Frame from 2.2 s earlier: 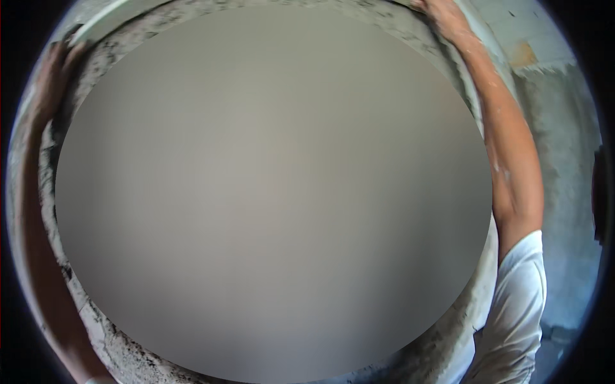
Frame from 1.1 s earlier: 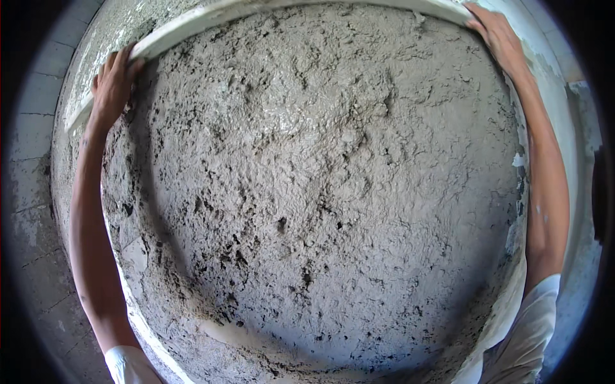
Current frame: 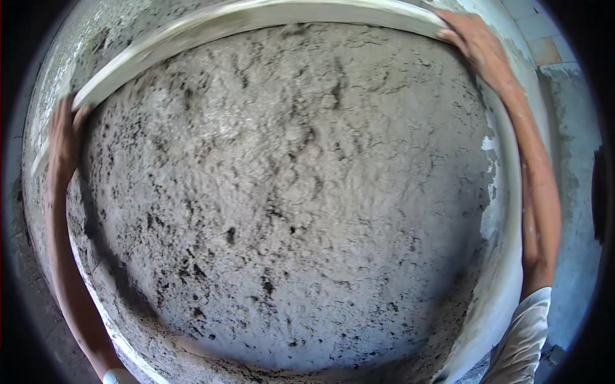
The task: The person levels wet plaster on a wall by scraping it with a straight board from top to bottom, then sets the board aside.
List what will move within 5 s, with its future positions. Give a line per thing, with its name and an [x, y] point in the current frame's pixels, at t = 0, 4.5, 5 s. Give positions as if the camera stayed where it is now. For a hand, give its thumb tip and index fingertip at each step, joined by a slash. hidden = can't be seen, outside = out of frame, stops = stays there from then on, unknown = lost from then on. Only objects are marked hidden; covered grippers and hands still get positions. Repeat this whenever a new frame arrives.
long straight screed board: [264, 13] [341, 221] [354, 245]
right hand: [441, 28]/[437, 5] [499, 208]/[506, 189] [497, 102]/[500, 77]

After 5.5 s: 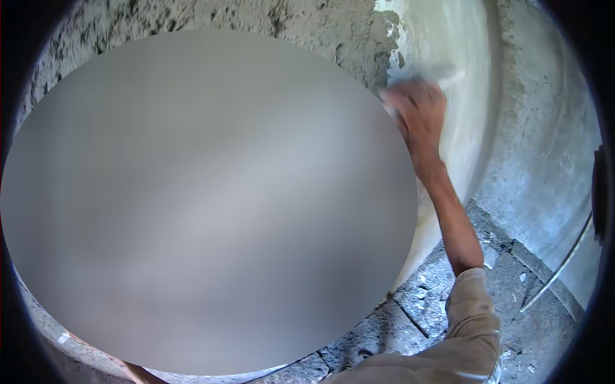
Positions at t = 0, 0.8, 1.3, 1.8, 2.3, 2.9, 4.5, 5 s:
long straight screed board: [240, 178] [253, 186] [260, 297] [108, 99] [211, 184] [214, 248] [121, 202] [55, 84]
left hand: [85, 313]/[66, 304] [65, 306]/[51, 298] [147, 338]/[141, 337] unknown
right hand: [388, 112]/[388, 92] [398, 117]/[402, 93] [401, 205]/[400, 202] [393, 36]/[399, 15] [388, 108]/[390, 90] [397, 119]/[399, 103] unknown

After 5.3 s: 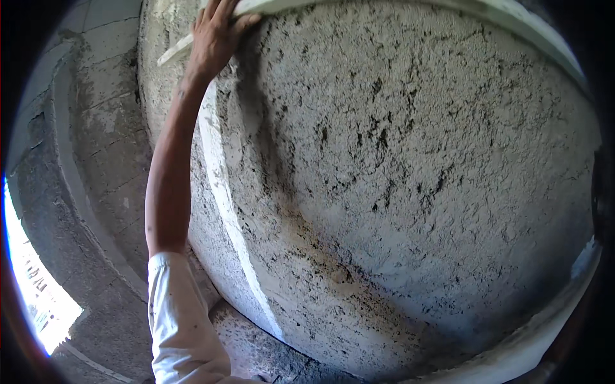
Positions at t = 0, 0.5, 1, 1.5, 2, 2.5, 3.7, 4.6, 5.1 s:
long straight screed board: [423, 3] [419, 295] [475, 231] [447, 193] [337, 251] [366, 223] [418, 314] [447, 319] [393, 307]
left hand: [256, 15]/outside [262, 236]/[261, 225] [241, 154]/[232, 136] [219, 152]/[210, 136] [231, 202]/[225, 188] [237, 209]/[227, 196] [286, 251]/[281, 244] [285, 251]/[275, 234] [229, 221]/[233, 213]

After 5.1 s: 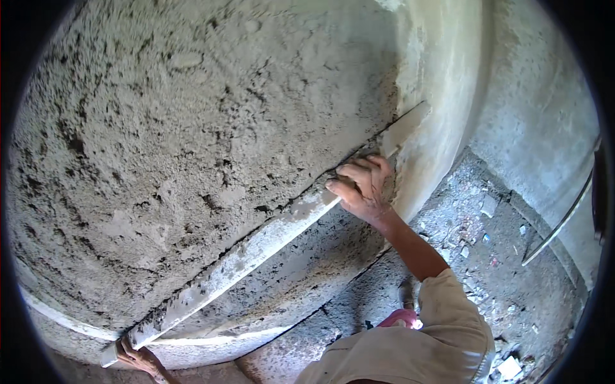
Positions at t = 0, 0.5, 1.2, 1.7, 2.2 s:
long straight screed board: [259, 245] [67, 69] [89, 198] [233, 294] [162, 258]
right hand: [332, 180]/[332, 181] outside outside [396, 151]/[395, 141] [392, 96]/[393, 78]

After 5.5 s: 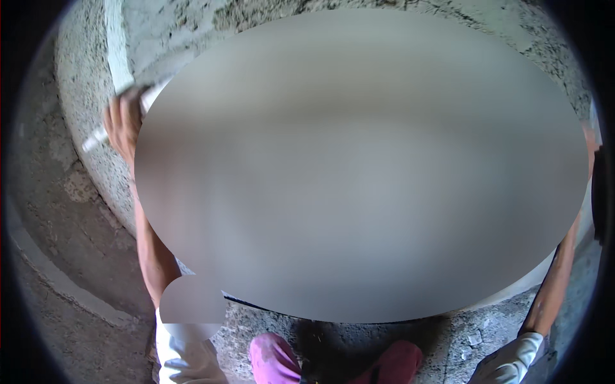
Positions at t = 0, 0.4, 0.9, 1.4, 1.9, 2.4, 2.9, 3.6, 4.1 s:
long straight screed board: [356, 82] [361, 214] [416, 19] [442, 207] [390, 289] outside [398, 179] [440, 242] [435, 153]
left hand: [155, 104]/[136, 85] [210, 214]/[191, 192] [144, 65]/[137, 48] [164, 172]/[151, 155] [247, 266]/[244, 259] [134, 39]/[128, 22] unknown
right hand: [568, 140]/[577, 129] [530, 217]/[536, 204] [565, 120]/[573, 105] [534, 213]/[540, 208] [473, 284]/[478, 280] unknown

